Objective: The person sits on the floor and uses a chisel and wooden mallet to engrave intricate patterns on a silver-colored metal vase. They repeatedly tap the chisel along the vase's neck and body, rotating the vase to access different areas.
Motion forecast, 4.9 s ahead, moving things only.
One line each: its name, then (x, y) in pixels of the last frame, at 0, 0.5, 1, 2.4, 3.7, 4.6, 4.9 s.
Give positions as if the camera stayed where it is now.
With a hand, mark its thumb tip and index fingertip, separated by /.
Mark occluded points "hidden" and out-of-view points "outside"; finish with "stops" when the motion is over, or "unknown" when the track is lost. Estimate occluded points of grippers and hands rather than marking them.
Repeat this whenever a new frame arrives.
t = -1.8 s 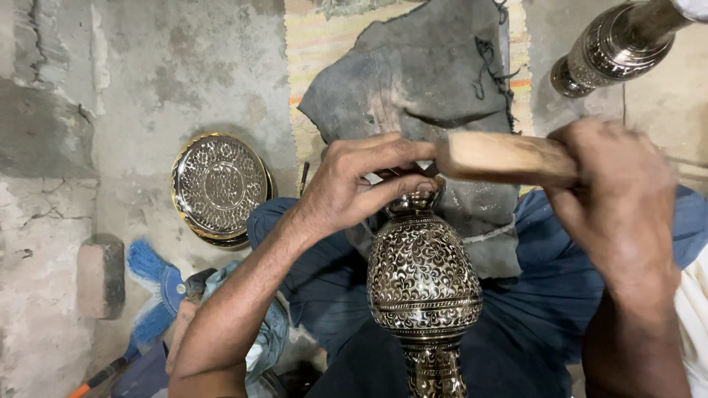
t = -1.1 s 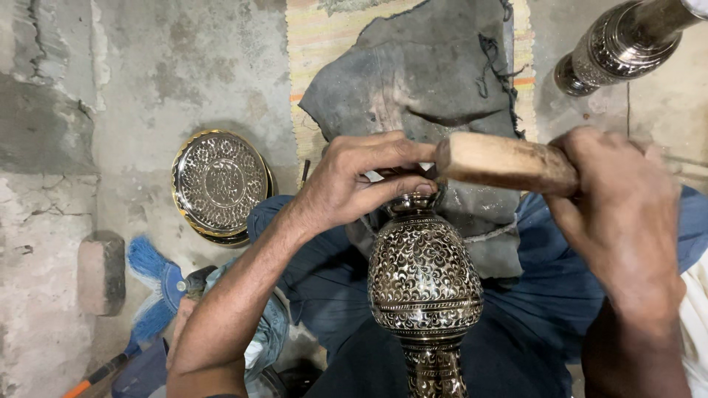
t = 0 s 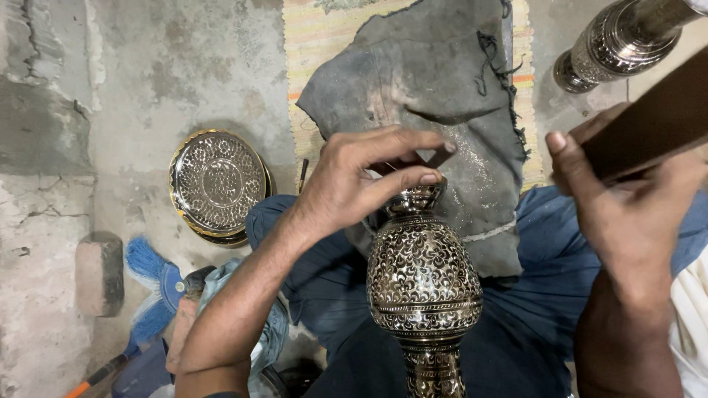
wooden block mallet: (647, 119) (568, 132) (513, 130) (505, 145) (535, 113) (502, 136) (513, 136)
small metal chisel: (438, 159) (444, 157) (412, 160) (408, 170) (415, 160) (425, 158) (396, 172)
left hand: (430, 180)/(439, 144) (434, 181)/(445, 144) (406, 180)/(407, 146) (407, 184)/(410, 150) (404, 181)/(409, 147) (414, 177)/(418, 142) (396, 184)/(394, 158)
right hand: (555, 152)/(568, 155) (549, 158)/(566, 142) (534, 140)/(541, 97) (544, 145)/(556, 120) (531, 140)/(552, 119) (542, 148)/(549, 142) (537, 139)/(553, 117)

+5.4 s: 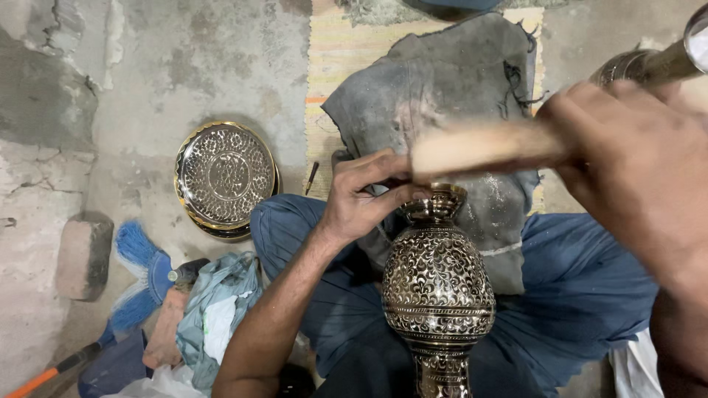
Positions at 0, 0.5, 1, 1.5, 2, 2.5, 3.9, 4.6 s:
wooden block mallet: (503, 147) (505, 157) (505, 157) (512, 155) (523, 127) (503, 156) (484, 197) (526, 165)
small metal chisel: (407, 179) hidden hidden hidden (423, 176) hidden (435, 107) (449, 174)
engraved silver metal vase: (438, 292) (439, 291) (438, 291) (439, 292) (438, 293) (437, 291) (430, 290) (423, 290)
left hand: (419, 192)/(424, 165) (415, 193)/(422, 165) (412, 190)/(421, 164) (414, 192)/(422, 164) (413, 192)/(421, 164) (424, 187)/(427, 155) (441, 125)/(430, 99) (443, 196)/(453, 160)
right hand: (538, 152)/(561, 115) (555, 167)/(562, 138) (558, 163)/(568, 130) (546, 152)/(567, 130) (540, 169)/(554, 138) (548, 171)/(557, 142) (459, 205)/(453, 207) (525, 208)/(548, 161)

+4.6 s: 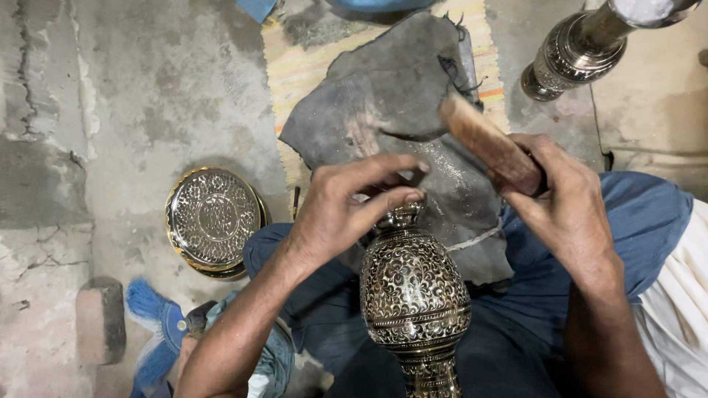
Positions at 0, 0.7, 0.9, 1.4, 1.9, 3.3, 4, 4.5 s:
wooden block mallet: (496, 149) (507, 162) (500, 167) (506, 169) (509, 170) (519, 153) (512, 157) (595, 93)
small metal chisel: (416, 177) (428, 181) (426, 182) (427, 183) (429, 181) (432, 172) (403, 178) (414, 176)
left hand: (415, 199)/(417, 163) (422, 203)/(426, 168) (420, 203)/(427, 168) (420, 205)/(425, 167) (418, 204)/(427, 167) (426, 195)/(430, 162) (404, 198)/(402, 162) (406, 198)/(409, 163)
right hand: (506, 191)/(515, 141) (523, 173)/(535, 151) (528, 174)/(528, 157) (527, 179)/(539, 156) (516, 173)/(535, 162) (522, 163)/(541, 153) (508, 172)/(523, 143) (520, 144)/(537, 144)

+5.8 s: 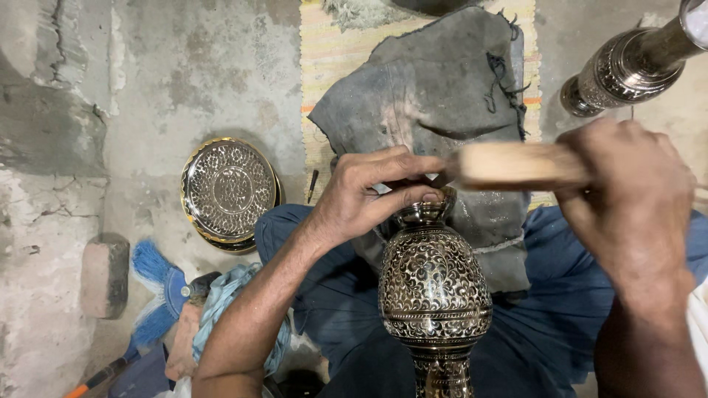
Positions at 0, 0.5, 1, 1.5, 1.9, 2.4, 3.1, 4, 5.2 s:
wooden block mallet: (531, 167) (549, 156) (588, 144) (533, 158) (525, 155) (532, 109) (540, 121) (552, 130) (502, 156)
small metal chisel: (440, 179) (441, 176) (439, 161) (450, 169) (412, 176) (418, 176) (417, 180) (416, 180) (420, 175)
left hand: (427, 196)/(439, 163) (427, 196)/(438, 160) (429, 189)/(435, 154) (439, 189)/(447, 157) (412, 191)/(414, 160) (414, 194)/(416, 164) (412, 197)/(415, 168) (412, 198)/(416, 168) (419, 190)/(419, 158)
right hand: (547, 170)/(568, 147) (546, 173)/(564, 151) (554, 158)/(581, 147) (553, 173)/(567, 151) (528, 159)/(540, 141) (514, 145)/(533, 126) (532, 151)/(557, 120) (518, 163)/(540, 129) (530, 170)/(545, 148)

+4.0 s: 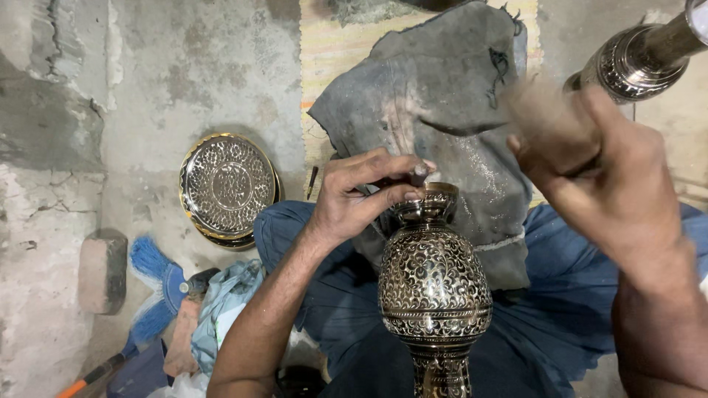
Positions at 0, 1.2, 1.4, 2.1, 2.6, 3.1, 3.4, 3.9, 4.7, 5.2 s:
wooden block mallet: (555, 127) (504, 153) (452, 166) (475, 160) (595, 128) (536, 160) (583, 155) (619, 147) (520, 164) (603, 140)
small metal chisel: (417, 177) (420, 172) (353, 128) (444, 166) (451, 171) (451, 170) (452, 171) (453, 173) (450, 175) (459, 165)
left hand: (413, 196)/(417, 165) (419, 187)/(420, 154) (370, 146)/(366, 121) (444, 189)/(443, 151) (441, 195)/(448, 161) (442, 193)/(449, 159) (443, 195)/(451, 158) (440, 196)/(451, 163) (444, 193)/(458, 160) (450, 190)/(457, 155)
right hand: (520, 160)/(544, 126) (532, 168)/(547, 146) (446, 210)/(447, 164) (464, 207)/(479, 189) (559, 150)/(594, 121) (554, 170)/(575, 152) (554, 172)/(560, 139) (543, 166)/(567, 157) (552, 191)/(566, 169) (547, 162)/(565, 160)

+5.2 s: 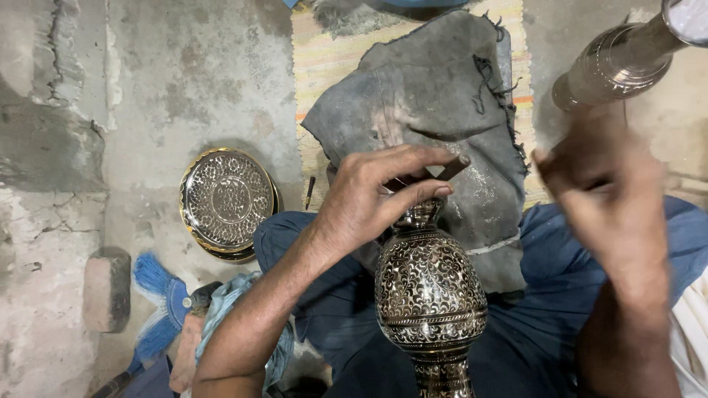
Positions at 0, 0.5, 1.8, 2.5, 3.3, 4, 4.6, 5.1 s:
wooden block mallet: (592, 138) (520, 152) (571, 103) (583, 120) (504, 171) (506, 162) (536, 140) (502, 154)
small metal chisel: (451, 169) (454, 167) (427, 173) (428, 181) (424, 184) (424, 177) (434, 165) (408, 188)
left hand: (444, 194)/(449, 160) (447, 193)/(451, 160) (421, 196)/(419, 162) (419, 199)/(423, 165) (417, 200)/(420, 166) (420, 192)/(422, 157) (426, 189)/(430, 154) (402, 201)/(402, 175)
right hand: (539, 163)/(557, 159) (547, 171)/(545, 149) (528, 145)/(554, 111) (527, 157)/(555, 145) (550, 189)/(558, 159) (537, 167)/(547, 158) (543, 163)/(550, 133) (524, 157)/(523, 116)

